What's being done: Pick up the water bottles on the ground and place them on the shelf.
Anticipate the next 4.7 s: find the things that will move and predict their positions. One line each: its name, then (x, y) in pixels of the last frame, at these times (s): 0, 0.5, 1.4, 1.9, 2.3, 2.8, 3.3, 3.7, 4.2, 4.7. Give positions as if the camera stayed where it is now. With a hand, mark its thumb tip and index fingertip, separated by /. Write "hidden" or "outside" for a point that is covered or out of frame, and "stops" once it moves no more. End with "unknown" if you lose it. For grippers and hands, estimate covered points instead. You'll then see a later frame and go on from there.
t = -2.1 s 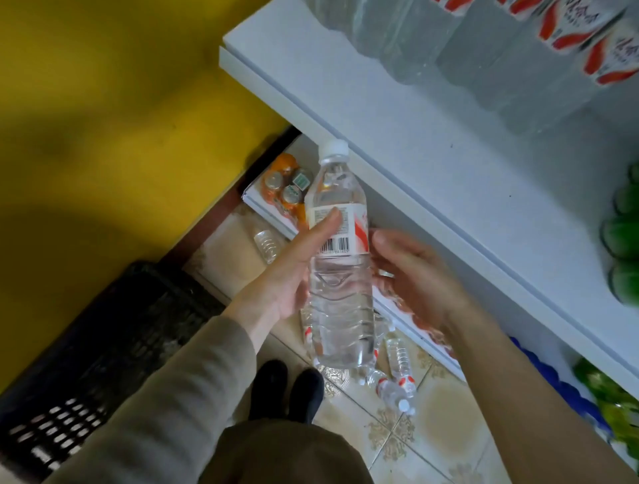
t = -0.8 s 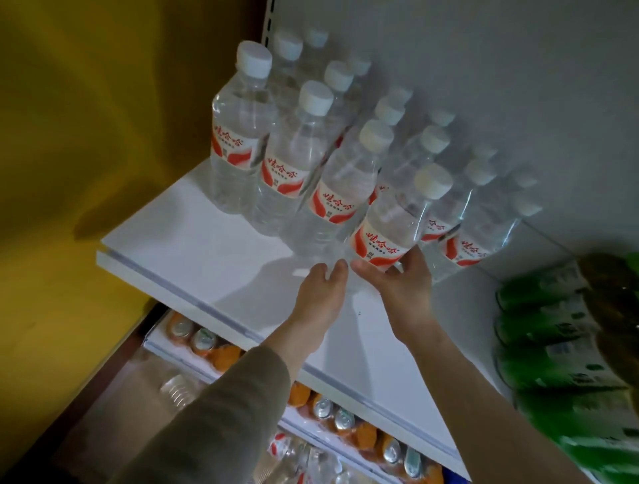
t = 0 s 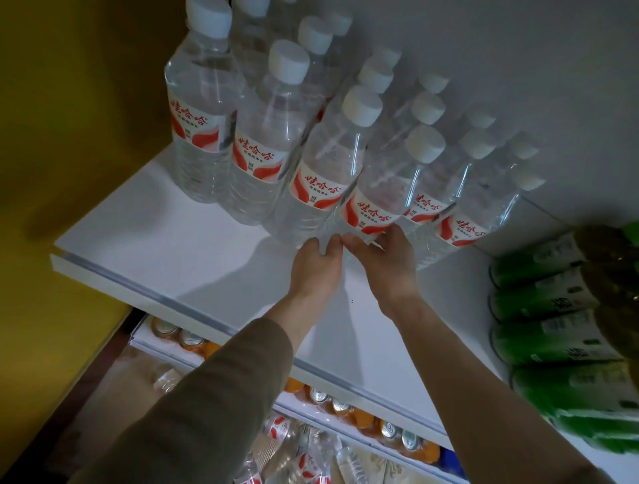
clear water bottle with red and white label: (377, 202) (375, 199) hidden hidden hidden hidden (362, 191) stops
clear water bottle with red and white label: hidden hidden outside (242, 464) outside outside outside (403, 336) (417, 228) (419, 221)
left hand: (338, 228)/(323, 228) (337, 232)/(324, 236) outside (239, 475)/(244, 482) (246, 477)/(223, 473) outside outside (390, 413)/(361, 342) (396, 271)/(377, 261) (391, 262)/(367, 267)
right hand: (342, 236)/(360, 217) (345, 236)/(362, 214) outside outside/(255, 460) outside outside outside/(310, 461) (392, 393)/(403, 331) (400, 269)/(425, 226) (397, 256)/(404, 243)

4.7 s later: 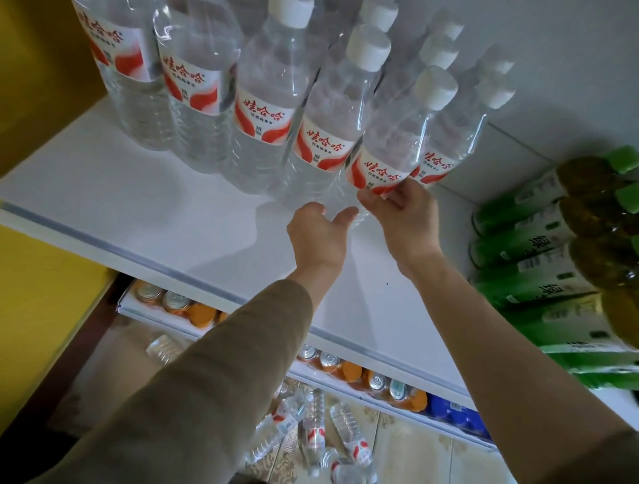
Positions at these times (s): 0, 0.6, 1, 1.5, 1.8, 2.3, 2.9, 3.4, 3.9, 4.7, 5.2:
clear water bottle with red and white label: (166, 350) (166, 350) (166, 350) (166, 350) (166, 350) (166, 350) (183, 361) (180, 411) (203, 448) (409, 261) (421, 201)
left hand: (355, 202)/(333, 211) (346, 198)/(338, 203) (345, 200)/(347, 204) (329, 204)/(340, 223) (208, 302)/(225, 310) (174, 404)/(175, 404) (185, 371)/(194, 353) (178, 440)/(168, 415) outside/(187, 456) (399, 321)/(364, 275) (399, 230)/(378, 229)
right hand: (360, 195)/(368, 181) (360, 185)/(368, 180) (361, 183)/(369, 178) (354, 193)/(373, 193) (256, 297)/(266, 290) (201, 395)/(198, 403) (206, 398)/(207, 396) (186, 427)/(201, 418) outside/(182, 481) (404, 333)/(418, 280) (410, 238)/(421, 205)

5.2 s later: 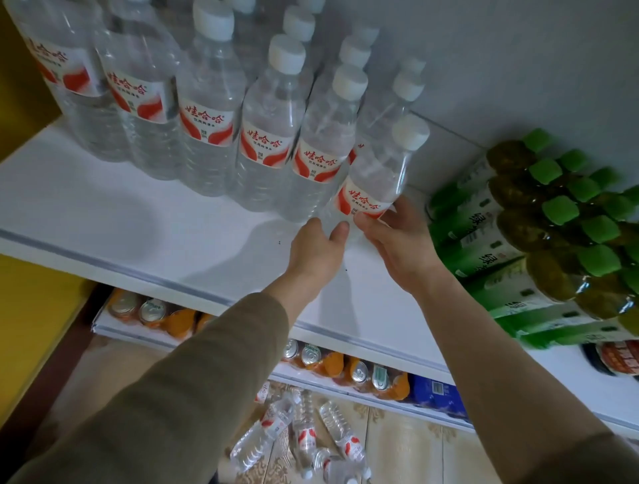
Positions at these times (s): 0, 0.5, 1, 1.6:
clear water bottle with red and white label: (367, 190) (368, 173) (368, 172) (369, 168)
right hand: (352, 220)/(364, 192) (355, 210)/(357, 188) (355, 201)/(357, 187) (355, 193)/(357, 181)

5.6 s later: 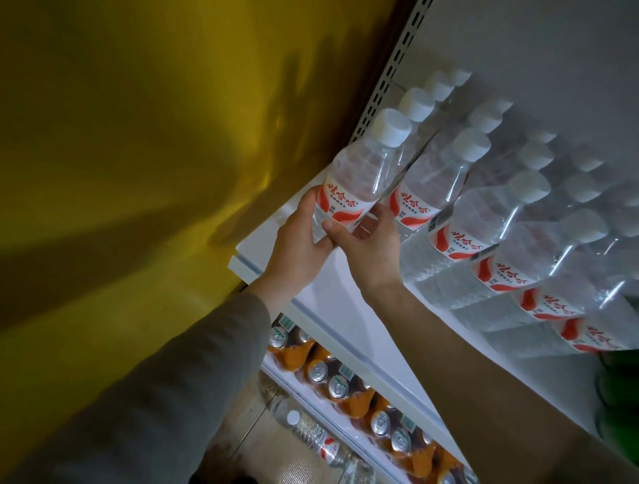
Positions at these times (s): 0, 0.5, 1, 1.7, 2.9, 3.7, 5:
clear water bottle with red and white label: (349, 190) (330, 197) stops
clear water bottle with red and white label: outside outside outside outside outside (511, 386) (411, 224)
right hand: (326, 220)/(355, 197) (342, 231)/(367, 218) outside/(434, 467) outside outside (454, 399)/(480, 346) (381, 250)/(400, 227)

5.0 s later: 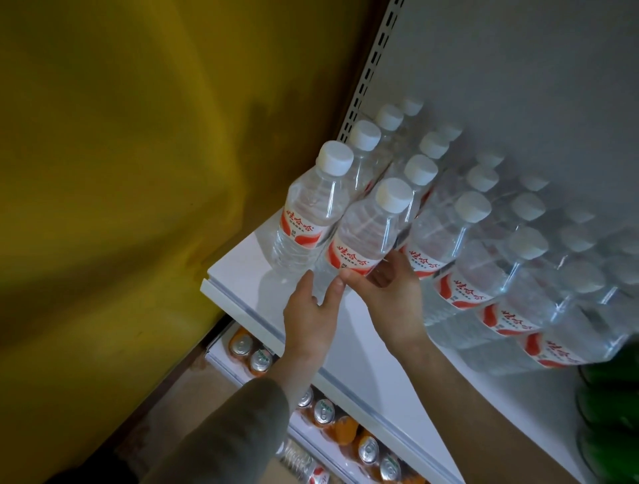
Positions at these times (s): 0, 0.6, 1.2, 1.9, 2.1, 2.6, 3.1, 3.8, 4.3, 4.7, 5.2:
clear water bottle with red and white label: outside outside outside outside outside outside outside outside (454, 412) (413, 306) (411, 288)
left hand: (346, 273)/(324, 255) (343, 268)/(328, 257) outside outside outside outside outside outside (436, 475)/(407, 405) (404, 338)/(372, 295) (397, 314)/(367, 291)
right hand: (342, 270)/(359, 248) (339, 268)/(358, 251) outside outside outside outside outside outside (417, 448)/(416, 393) (389, 341)/(406, 290) (387, 317)/(397, 284)

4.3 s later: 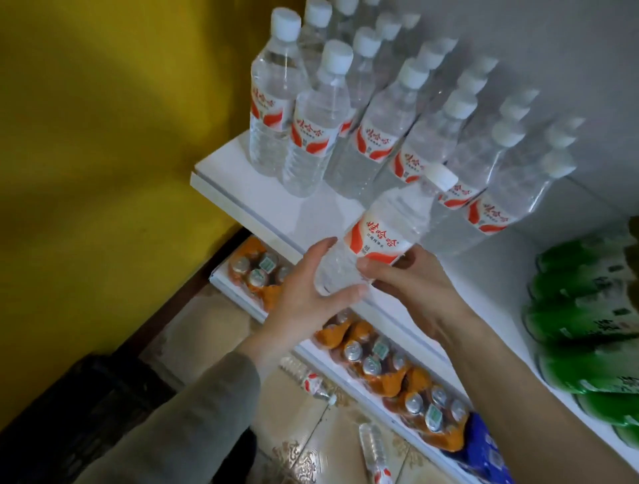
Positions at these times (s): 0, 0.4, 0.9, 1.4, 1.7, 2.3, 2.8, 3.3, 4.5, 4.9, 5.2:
clear water bottle with red and white label: (381, 232) (366, 179) (370, 169) (368, 162) (367, 160) (334, 158) stops
clear water bottle with red and white label: (375, 457) (375, 457) (375, 457) (375, 457) (375, 457) (375, 457) (375, 457) (374, 460) (384, 457) (374, 424) (369, 390)
left hand: (370, 286)/(351, 242) (356, 202)/(335, 177) (353, 185)/(331, 174) (353, 182)/(329, 166) (350, 182)/(329, 171) (382, 303)/(380, 289) outside/(383, 465) (380, 480)/(376, 461) outside outside/(368, 483) outside/(372, 442)
right hand: (355, 267)/(363, 240) (343, 202)/(360, 163) (344, 188)/(356, 164) (346, 184)/(349, 168) (344, 180)/(348, 170) (399, 310)/(403, 303) outside outside outside outside (380, 449)/(380, 424)

